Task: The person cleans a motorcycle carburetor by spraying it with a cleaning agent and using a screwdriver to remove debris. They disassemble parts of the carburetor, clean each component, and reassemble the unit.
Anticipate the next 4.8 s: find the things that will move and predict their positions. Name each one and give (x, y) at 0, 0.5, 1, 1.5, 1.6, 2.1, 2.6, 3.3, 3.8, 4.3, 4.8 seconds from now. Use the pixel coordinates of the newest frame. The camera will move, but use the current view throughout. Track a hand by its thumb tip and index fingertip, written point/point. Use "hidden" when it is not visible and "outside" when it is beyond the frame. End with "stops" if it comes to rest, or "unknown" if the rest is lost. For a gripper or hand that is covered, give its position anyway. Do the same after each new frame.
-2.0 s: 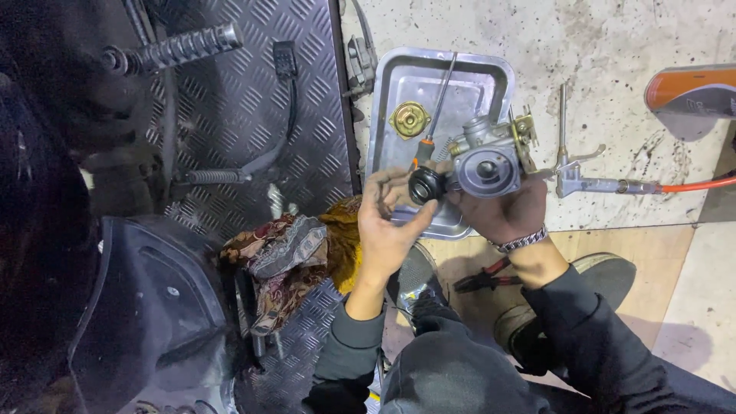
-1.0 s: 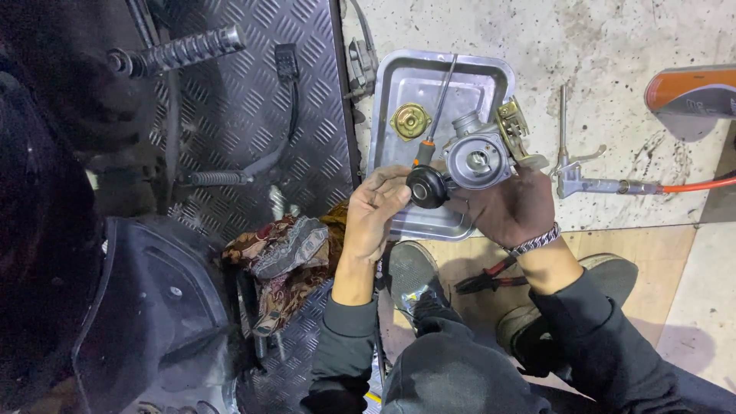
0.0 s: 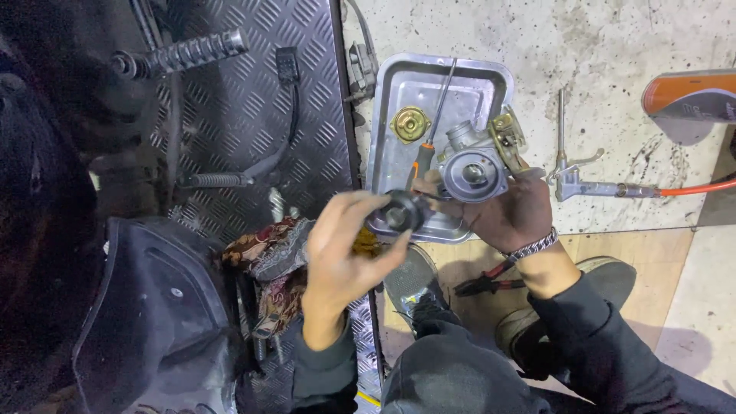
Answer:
metal carburetor body: (476, 166) (483, 171) (474, 173) (464, 170) (463, 172) (455, 172) (446, 167) (445, 163) (449, 162) stops
black rubber diaphragm slide: (401, 214) (430, 226) (443, 220) (436, 194) (430, 191) (414, 186) (413, 153) (417, 141) (425, 140) stops
left hand: (410, 231)/(392, 200) (435, 248)/(398, 215) (452, 243)/(415, 209) (439, 213)/(411, 184) (430, 207)/(401, 181) (418, 199)/(391, 175) (411, 152)/(393, 138) (420, 139)/(396, 131) (428, 135)/(406, 125) (437, 141)/(406, 128) (437, 138)/(405, 126)
right hand: (512, 150)/(459, 157) (524, 157)/(453, 138) (502, 155)/(459, 148) (504, 169)/(479, 172) (506, 167)/(473, 171) (488, 167)/(460, 176) (492, 154)/(447, 180) (484, 158)/(440, 183) (488, 148)/(439, 179) stops

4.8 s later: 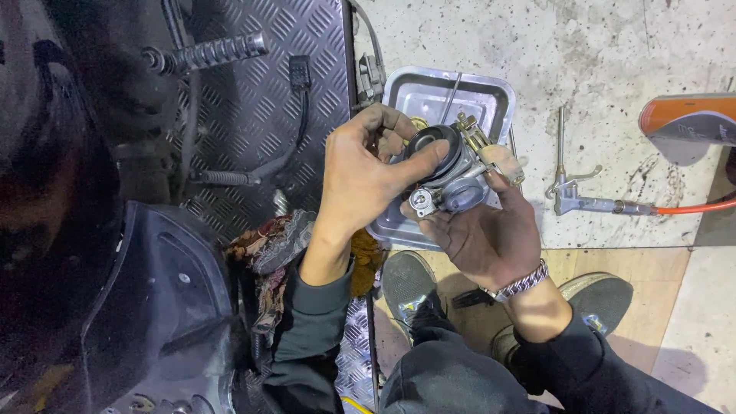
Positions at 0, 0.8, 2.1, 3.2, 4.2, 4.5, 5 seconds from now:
metal carburetor body: (454, 171) (456, 171) (575, 186) (567, 122) (594, 82) (620, 77) (611, 74)
orange spray can with red straw: (690, 120) (690, 120) (690, 120) (690, 120) (684, 223) stops
left hand: (442, 148)/(412, 136) (447, 151)/(416, 138) (545, 243)/(539, 128) (566, 164)/(535, 118) (613, 124)/(516, 83) (639, 124)/(571, 77) (636, 125)/(539, 69)
right hand: (494, 164)/(442, 185) (496, 169)/(453, 190) (619, 169)/(556, 180) (631, 191)/(685, 157) (704, 237)/outside (709, 237)/outside (710, 233)/outside

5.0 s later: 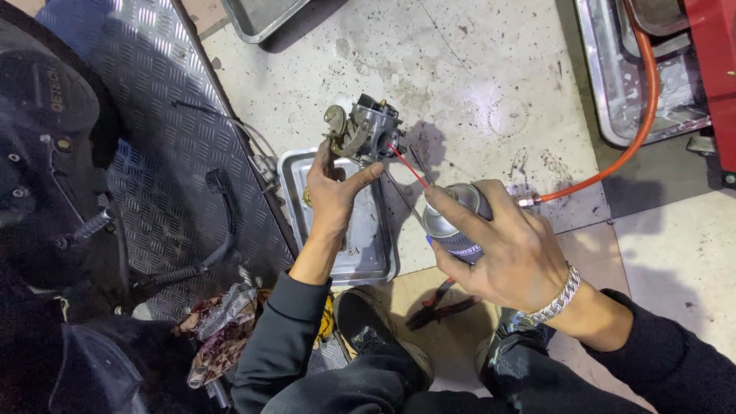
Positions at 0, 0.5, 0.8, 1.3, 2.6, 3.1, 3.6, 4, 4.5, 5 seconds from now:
metal carburetor body: (367, 130) (368, 129) (369, 131) (377, 137) (389, 139) (387, 141) (391, 142) stops
orange spray can with red straw: (459, 223) (458, 223) (459, 222) (474, 227) (476, 224) (476, 227) (473, 228) (473, 228) (475, 227) (505, 175)
left hand: (380, 166)/(331, 138) (381, 167)/(329, 140) (384, 165)/(352, 135) (368, 162)/(344, 149) (383, 161)/(379, 148) (385, 171)/(355, 144) (385, 175)/(360, 143) (389, 171)/(369, 145) (391, 171)/(375, 141) (391, 160)/(368, 143)
right hand: (433, 241)/(429, 191) (432, 242)/(428, 190) (433, 241)/(429, 188) (445, 250)/(452, 192) (445, 243)/(454, 188) (446, 245)/(452, 190) (449, 248)/(449, 188) (450, 247)/(448, 189) (452, 248)/(448, 188) (474, 186)/(511, 131)

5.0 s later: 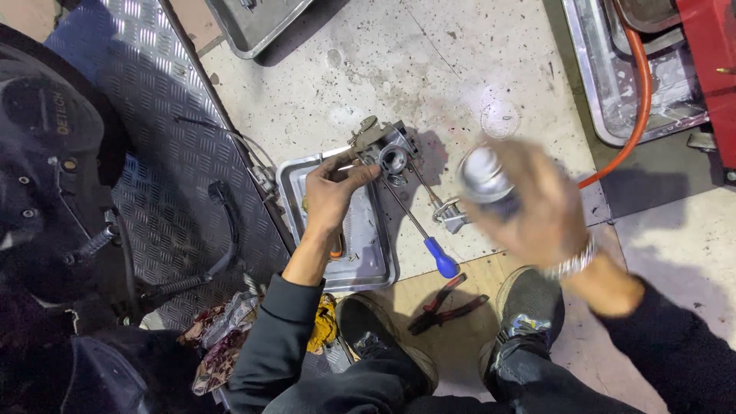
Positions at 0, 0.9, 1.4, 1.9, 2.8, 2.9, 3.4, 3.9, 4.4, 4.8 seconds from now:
metal carburetor body: (385, 151) (380, 156) (365, 124) (366, 109) (360, 115) (360, 115) (367, 112) (367, 111) (365, 113) (375, 118)
orange spray can with red straw: (490, 182) (513, 119) stops
air blow gun with orange hose: (451, 214) (449, 210) (464, 165) (470, 132) (476, 138) (475, 139) (433, 197) (424, 199) (448, 189) (442, 191)
left hand: (378, 169)/(359, 152) (380, 181)/(354, 156) (387, 144)/(351, 134) (390, 130)/(354, 125) (376, 133)/(344, 128) (375, 133)/(343, 128) (376, 124)/(353, 131) (377, 123)/(361, 133) (366, 131)/(353, 127) (378, 138)/(359, 123)
right hand: (459, 194)/(491, 138) (465, 211)/(447, 194) (446, 176)/(458, 157) (447, 136)/(459, 146) (462, 136)/(477, 142) (463, 137)/(478, 141) (419, 203)/(429, 183) (413, 206)/(428, 188) (432, 198)/(442, 175) (427, 198)/(438, 180)

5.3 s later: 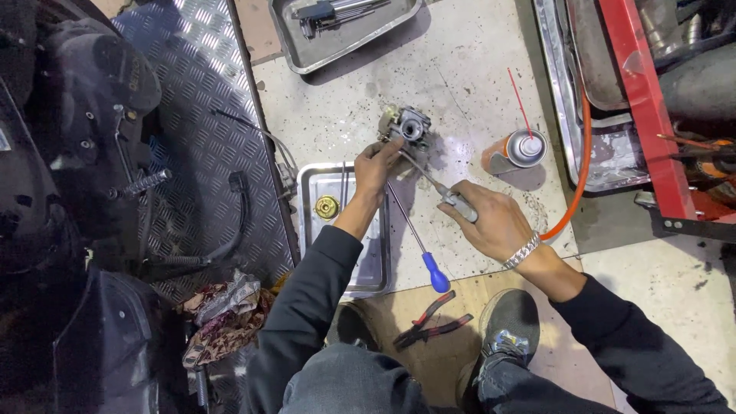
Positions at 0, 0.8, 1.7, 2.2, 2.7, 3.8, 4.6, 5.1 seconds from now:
metal carburetor body: (406, 128) (399, 127) (402, 136) (386, 138) (384, 150) (405, 144) (411, 139) (369, 152)
air blow gun with orange hose: (454, 201) (441, 205) (466, 195) (483, 198) (478, 200) (468, 201) (463, 191) (469, 204)
left hand: (409, 138)/(396, 141) (396, 135)/(400, 144) (400, 146)/(386, 137) (368, 145)/(381, 140) (358, 140)/(376, 138) (396, 144)/(389, 135) (417, 166)/(411, 132) (386, 164)/(358, 142)
right hand: (443, 207)/(451, 196) (433, 210)/(440, 195) (447, 199)/(453, 184) (464, 201)/(467, 193) (457, 202)/(462, 200) (453, 207)/(461, 197) (450, 198)/(458, 191) (467, 216)/(479, 195)

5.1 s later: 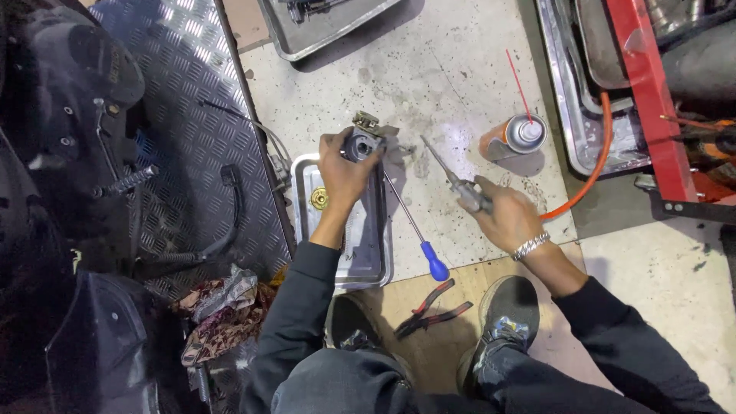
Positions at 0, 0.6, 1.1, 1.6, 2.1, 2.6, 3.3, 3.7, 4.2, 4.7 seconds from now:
metal carburetor body: (363, 141) (395, 198) (433, 236) (413, 240) (417, 242) (418, 230) (426, 231) stops
black rubber diaphragm slide: hidden (311, 250) (309, 250) (308, 250) (299, 250) (324, 236) (373, 239) stops
air blow gun with orange hose: (469, 194) (428, 205) stops
left hand: (382, 154)/(352, 130) (394, 200)/(370, 183) (314, 230)/(306, 222) (307, 250)/(302, 249) (296, 245)/(296, 247) (322, 250)/(318, 240) (385, 258)/(369, 235) (388, 253)/(372, 229) (391, 252)/(376, 227) (383, 239)/(368, 228)
right hand: (466, 205)/(478, 183) (421, 213)/(427, 170) (453, 221)/(423, 221) (429, 225)/(405, 227) (435, 232)/(415, 226) (440, 238)/(420, 206) (443, 253)/(436, 187) (434, 256)/(437, 192) (420, 261)/(431, 195) (423, 264)/(441, 204)

